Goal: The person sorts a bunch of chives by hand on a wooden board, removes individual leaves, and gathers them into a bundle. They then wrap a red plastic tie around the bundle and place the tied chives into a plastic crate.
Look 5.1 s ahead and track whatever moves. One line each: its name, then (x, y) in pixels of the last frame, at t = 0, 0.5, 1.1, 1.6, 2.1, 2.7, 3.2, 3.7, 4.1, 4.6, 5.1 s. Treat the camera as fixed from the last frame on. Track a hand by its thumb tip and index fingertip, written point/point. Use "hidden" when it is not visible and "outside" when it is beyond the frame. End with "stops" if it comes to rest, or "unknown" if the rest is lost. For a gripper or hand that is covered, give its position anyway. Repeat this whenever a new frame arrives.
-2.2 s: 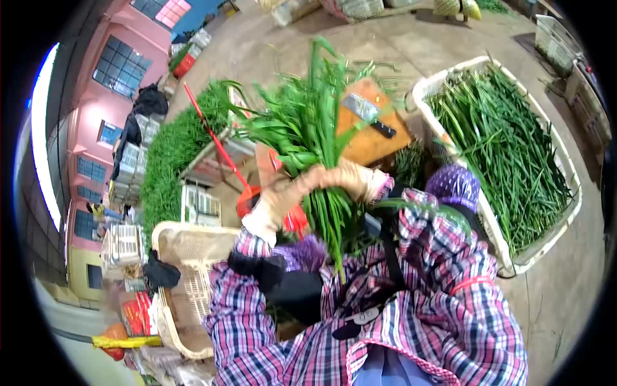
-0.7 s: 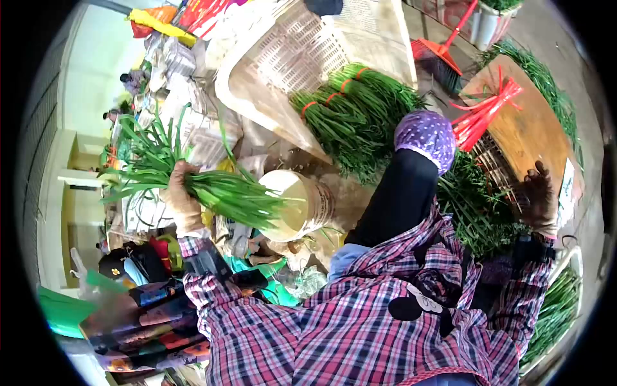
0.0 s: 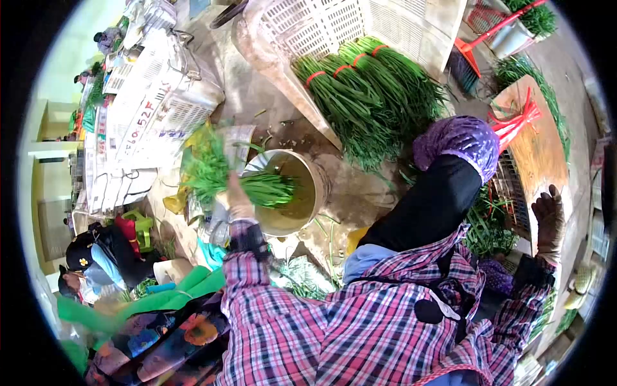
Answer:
bunch of green chives: (236, 183) (258, 196) (219, 216) (194, 242) (193, 230) (224, 188) hidden hidden (562, 145) (541, 153) (542, 146)
single red plastic tie: hidden hidden hidden hidden (472, 195) (544, 186) (562, 196) (562, 171) (532, 213) (525, 205) (537, 185)
left hand: (234, 175)/(232, 175) (256, 193)/(244, 200) (211, 205)/(207, 209) (182, 219)/(180, 222) (177, 212)/(174, 213) (238, 170)/(226, 165) unknown
right hand: (558, 196)/(550, 184) (556, 200)/(548, 192) (526, 201)/(521, 200) (491, 197)/(491, 198) (480, 205)/(478, 209) (538, 191)/(539, 184) (563, 208)/(559, 207) (565, 184)/(562, 183) (540, 186)/(539, 185) (534, 184)/(531, 180) (543, 190)/(541, 191)

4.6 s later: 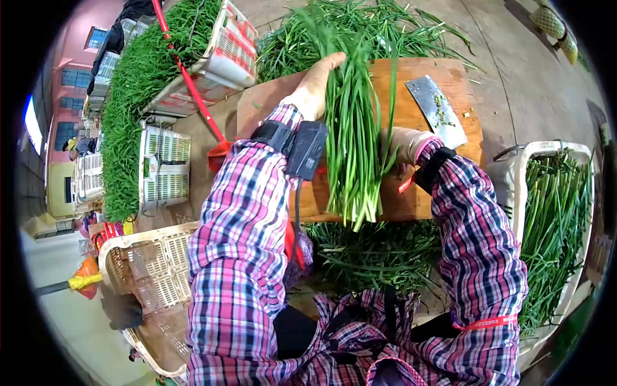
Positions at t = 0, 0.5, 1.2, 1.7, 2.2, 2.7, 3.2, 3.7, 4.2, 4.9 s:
bunch of green chives: (352, 121) (334, 126) (334, 126) (334, 126) (335, 109) (331, 113) (329, 114) (316, 119) (329, 117) (372, 106)
single red plastic tie: (406, 184) (390, 155) (392, 150) (400, 145) stops
left hand: (342, 53)/(347, 60) (287, 160)/(286, 160) (292, 159)/(291, 173) (286, 146)/(283, 144) (373, 151)/(380, 136) (371, 155)/(377, 143) (371, 169)/(377, 149) (272, 164)/(281, 150) (308, 174)/(311, 162) (298, 170)/(304, 162)
right hand: (385, 160)/(381, 155) (391, 165)/(397, 162) (397, 149)/(398, 154) (432, 133)/(433, 136) (378, 160)/(383, 160) (370, 177)/(370, 178) (363, 247)/(356, 232) (315, 179)/(307, 161) (331, 155)/(332, 134) (360, 146)/(365, 127)

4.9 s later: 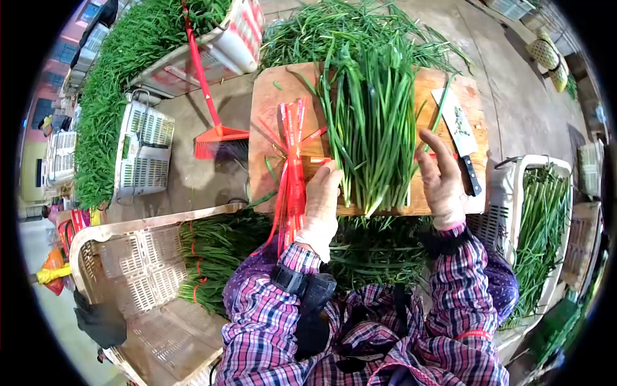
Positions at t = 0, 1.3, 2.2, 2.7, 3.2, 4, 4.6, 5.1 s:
bunch of green chives: hidden hidden hidden hidden hidden (530, 202) (531, 221) (538, 224)
left hand: (340, 168)/(339, 159) (393, 181)/(393, 184) (544, 249)/(540, 252) (536, 213)/(533, 205) (530, 192)/(522, 184) (529, 199)/(519, 190) (534, 211)/(528, 200) (545, 224)/(538, 205)
right hand: (420, 153)/(424, 134) (519, 309)/(520, 302) (533, 223)/(526, 219) (569, 273)/(567, 271) (550, 187)/(559, 184) (527, 206)/(541, 198) (526, 238)/(542, 220) (555, 209)/(552, 192)

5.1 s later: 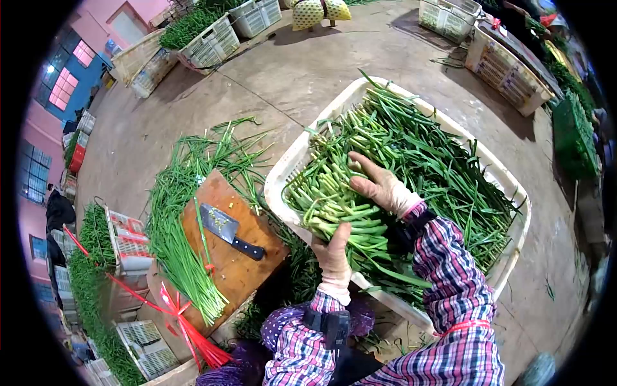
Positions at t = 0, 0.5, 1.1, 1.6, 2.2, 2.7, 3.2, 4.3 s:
bunch of green chives: (349, 222) (436, 263) (330, 244) (333, 248) (298, 249) (278, 268) (305, 290) (396, 303)
left hand: (345, 220)/(331, 204) (427, 300)/(432, 239) (285, 261)/(296, 237) (215, 251)/(233, 230) (188, 277)/(204, 248) (176, 305)/(189, 266) (182, 336)/(192, 287) (284, 347)/(296, 314)
right hand: (353, 179)/(354, 151) (465, 249)/(440, 238) (308, 256)/(319, 194) (242, 289)/(265, 204) (354, 266)/(366, 212) (448, 286)/(452, 265) (354, 378)/(345, 338) (460, 284)/(448, 274)

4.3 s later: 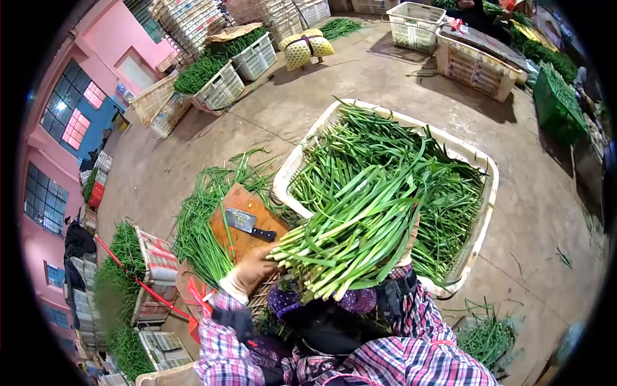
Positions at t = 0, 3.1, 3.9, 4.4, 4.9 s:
bunch of green chives: (362, 227) (213, 213) (179, 346) outside outside
left hand: (283, 259)/(293, 241) (200, 251)/(195, 241) (181, 356)/(181, 342) (151, 385)/(157, 378) outside
right hand: (409, 209)/(393, 199) (225, 246)/(222, 245) (192, 362)/(183, 353) (250, 362)/(234, 347) (262, 343)/(270, 336)

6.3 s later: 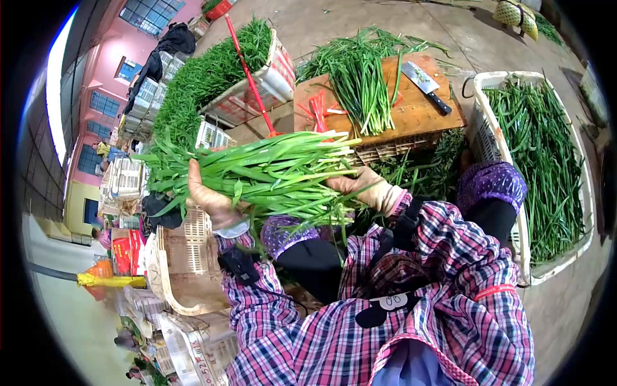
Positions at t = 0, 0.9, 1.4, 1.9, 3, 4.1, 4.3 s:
bunch of green chives: (260, 174) (265, 178) (276, 174) (261, 179) (270, 168) (270, 160) (281, 159)
left hand: (190, 161)/(208, 148) (201, 180)/(214, 163) (208, 183)/(221, 165) (192, 191)/(208, 176) (207, 155)/(226, 141) (209, 194)/(221, 177) (221, 193)/(233, 173)
right hand: (330, 179)/(326, 176) (336, 196)/(343, 165) (358, 165)/(364, 158) (420, 171)/(418, 153) (410, 154)/(411, 152) (340, 192)/(333, 188) (325, 179)/(322, 188)

